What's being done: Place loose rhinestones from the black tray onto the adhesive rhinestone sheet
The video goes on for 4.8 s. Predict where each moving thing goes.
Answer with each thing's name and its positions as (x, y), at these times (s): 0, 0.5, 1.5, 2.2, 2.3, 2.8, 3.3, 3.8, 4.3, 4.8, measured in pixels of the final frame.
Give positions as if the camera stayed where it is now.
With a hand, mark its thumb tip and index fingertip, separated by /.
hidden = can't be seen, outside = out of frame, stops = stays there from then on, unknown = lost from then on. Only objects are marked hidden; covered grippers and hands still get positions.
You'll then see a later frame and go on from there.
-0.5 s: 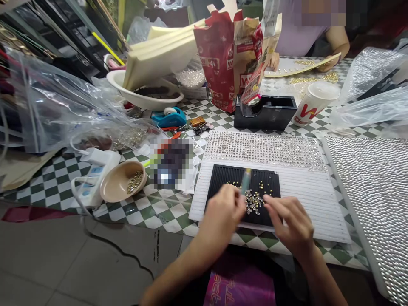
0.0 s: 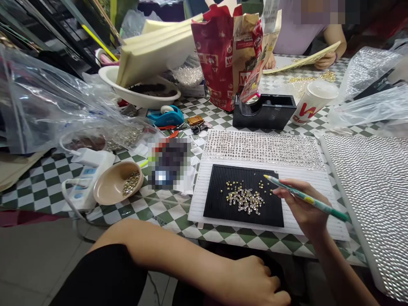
green rhinestone picker pen: (306, 198) (288, 192) (296, 159) (292, 191) (289, 197) (311, 166) (292, 161) (295, 166) (273, 186) (288, 160)
left hand: (279, 302)/(280, 295) (259, 277)/(262, 276) (253, 278)/(257, 282) (252, 277)/(252, 282) (253, 275)/(253, 281) (251, 274)/(252, 278) (250, 275)/(256, 277) (250, 273)/(253, 279) (252, 279)/(255, 279) (251, 278)/(255, 279)
right hand: (281, 192)/(280, 182) (269, 190)/(268, 194) (276, 158)/(277, 162) (271, 185)/(266, 186) (267, 192)/(262, 194) (284, 164)/(280, 165) (273, 160)/(271, 163) (273, 166)/(270, 167) (255, 187)/(252, 190) (271, 159)/(268, 162)

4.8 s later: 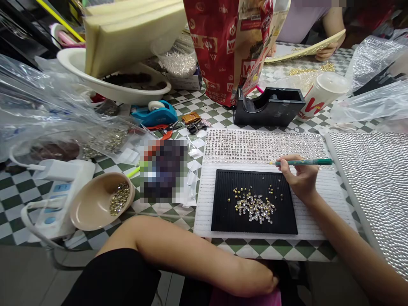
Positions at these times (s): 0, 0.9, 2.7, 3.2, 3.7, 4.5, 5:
green rhinestone picker pen: (300, 162) (297, 181) (295, 175) (295, 173) (293, 162) (282, 182) (283, 181)
left hand: (262, 283)/(265, 283) (263, 281)/(265, 284) (262, 281)/(261, 281) (262, 281)/(263, 281) (260, 280)/(259, 276) (259, 278)/(264, 278) (261, 277)/(262, 280)
right hand: (282, 161)/(279, 164) (276, 182)/(272, 185) (274, 176)/(270, 181) (275, 175)/(273, 182) (274, 162)/(271, 163) (262, 183)/(258, 186) (264, 183)/(261, 186)

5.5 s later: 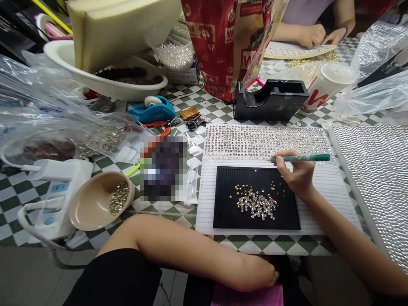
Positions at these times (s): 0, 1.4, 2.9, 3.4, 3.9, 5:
green rhinestone picker pen: (298, 158) (292, 154) (299, 163) (286, 155) (282, 180) (279, 183)
right hand: (278, 159)/(274, 162) (273, 156)/(270, 159) (273, 165)/(270, 169) (267, 157)/(265, 161) (263, 184)/(262, 190) (261, 188)/(259, 194)

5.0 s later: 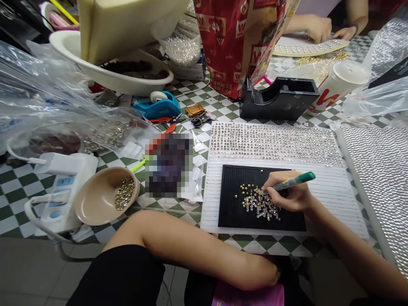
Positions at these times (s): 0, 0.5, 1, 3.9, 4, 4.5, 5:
green rhinestone picker pen: (287, 184) (286, 182) (296, 157) (307, 189) (305, 167) (284, 153) (321, 190)
left hand: (265, 270)/(264, 275) (262, 272)/(262, 277) (262, 271)/(257, 265) (262, 269)/(261, 272) (260, 273)/(262, 276) (259, 273)/(264, 275) (265, 269)/(261, 272)
right hand: (268, 187)/(266, 194) (268, 186)/(265, 192) (275, 158)/(271, 159) (277, 184)/(273, 188) (278, 166)/(274, 169) (266, 155)/(263, 159) (290, 184)/(285, 185)

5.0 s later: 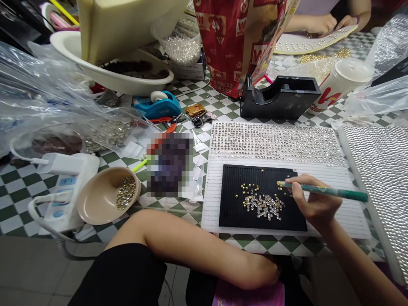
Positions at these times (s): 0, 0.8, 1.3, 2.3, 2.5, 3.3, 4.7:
green rhinestone picker pen: (322, 190) (327, 202) (282, 155) (301, 203) (301, 200) (277, 153) (276, 153)
left hand: (265, 268)/(261, 271) (264, 265)/(264, 267) (260, 269)/(259, 273) (269, 264)/(270, 263) (268, 263)/(269, 261) (259, 274)/(262, 275) (259, 271)/(263, 277)
right hand: (290, 183)/(285, 184) (295, 195)/(290, 196) (264, 156)/(260, 157) (275, 199)/(269, 200) (275, 196)/(270, 197) (258, 156)/(255, 158) (257, 155)/(255, 159)

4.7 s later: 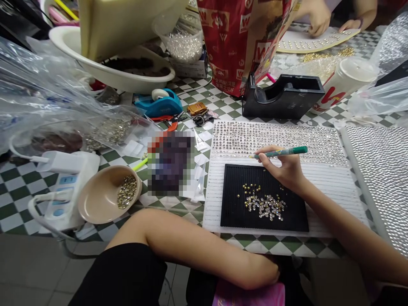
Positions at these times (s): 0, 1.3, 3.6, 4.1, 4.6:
green rhinestone picker pen: (279, 153) (285, 159) (274, 152) (270, 153) (295, 190)
right hand: (260, 155)/(257, 158) (263, 163)/(259, 166) (255, 155)/(252, 159) (253, 154)/(249, 157) (271, 189)/(267, 193)

